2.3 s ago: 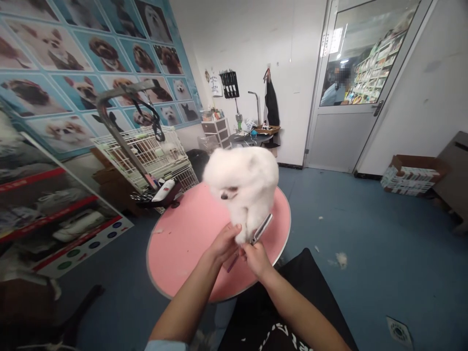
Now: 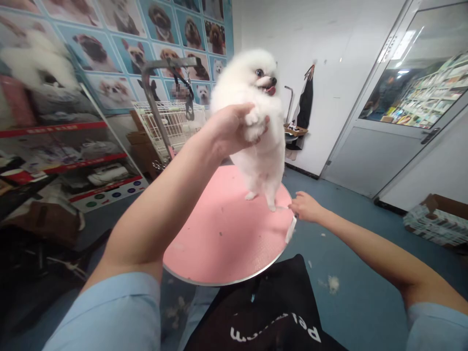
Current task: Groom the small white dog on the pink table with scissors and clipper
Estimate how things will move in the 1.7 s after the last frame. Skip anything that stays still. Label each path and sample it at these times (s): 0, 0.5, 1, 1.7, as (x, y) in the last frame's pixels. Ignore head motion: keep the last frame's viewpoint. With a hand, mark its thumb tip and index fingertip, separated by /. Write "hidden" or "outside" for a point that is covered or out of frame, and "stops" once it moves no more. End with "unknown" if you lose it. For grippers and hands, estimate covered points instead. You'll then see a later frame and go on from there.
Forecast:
silver grooming scissors: (287, 208) (286, 207) (275, 210) (274, 207)
purple metal comb: (291, 229) (286, 226) (267, 228) (267, 228)
right hand: (297, 205)/(293, 206) (297, 213)/(294, 215) (275, 230)/(273, 227) (287, 218)/(278, 214)

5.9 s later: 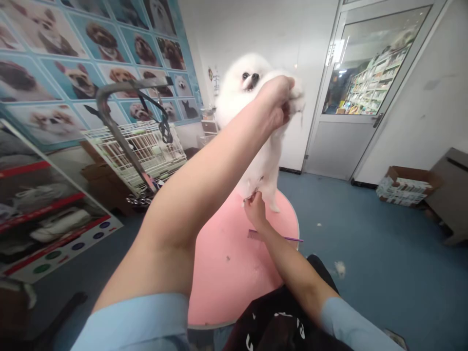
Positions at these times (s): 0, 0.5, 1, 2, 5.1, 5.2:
silver grooming scissors: (254, 194) (240, 184) (241, 188) (250, 183) (240, 196) (231, 201)
right hand: (246, 198)/(250, 196) (227, 189)/(236, 188) (228, 190)/(237, 189) (245, 189)/(251, 185) (229, 207)/(234, 201) (218, 207)/(225, 203)

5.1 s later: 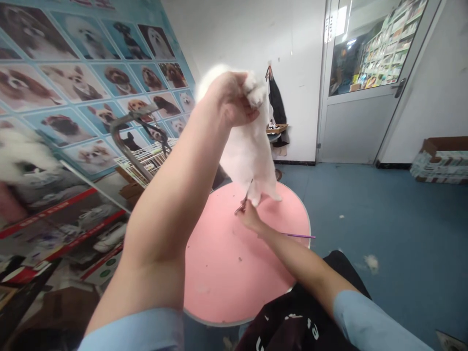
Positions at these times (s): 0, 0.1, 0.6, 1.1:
silver grooming scissors: (246, 198) (237, 204) (239, 189) (242, 186)
right hand: (236, 209)/(240, 203) (224, 211)/(231, 206) (225, 199)/(233, 193) (230, 197)/(237, 191)

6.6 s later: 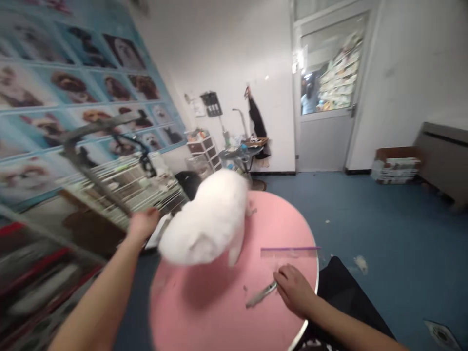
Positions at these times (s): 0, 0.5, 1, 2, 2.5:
silver grooming scissors: (266, 292) (267, 299) (270, 300) (290, 231) (290, 231)
white electric clipper: hidden hidden (204, 247) (275, 272) (261, 285)
right hand: (281, 285)/(277, 284) (283, 286)/(280, 289) (281, 291)/(279, 287) (264, 252)/(266, 259) (252, 263)/(251, 269)

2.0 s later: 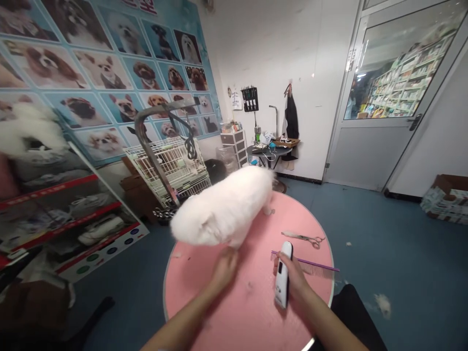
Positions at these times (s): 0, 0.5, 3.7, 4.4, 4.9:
small fluffy white dog: (228, 205) (236, 204) (239, 211) hidden hidden
white electric clipper: (283, 275) (266, 283) (288, 248) (285, 254) (248, 259)
left hand: (253, 263)/(252, 268) (227, 240)/(224, 249) (212, 226)/(217, 222) unknown
right hand: (275, 252)/(275, 260) (261, 259)/(259, 264) (274, 244)/(278, 244) (272, 254)/(278, 254) (243, 269)/(234, 251)

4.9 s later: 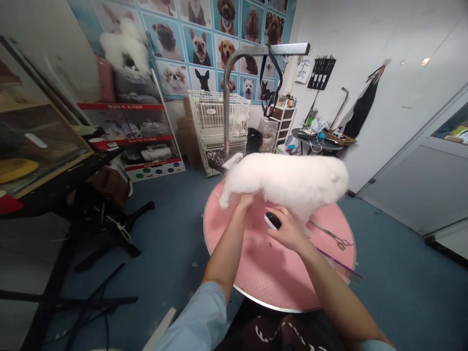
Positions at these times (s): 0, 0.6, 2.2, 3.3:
white electric clipper: (276, 223) (290, 193) (299, 189) (292, 249)
right hand: (270, 228)/(265, 212) (278, 193)/(278, 192) (285, 189)/(286, 188) (284, 233)/(285, 238)

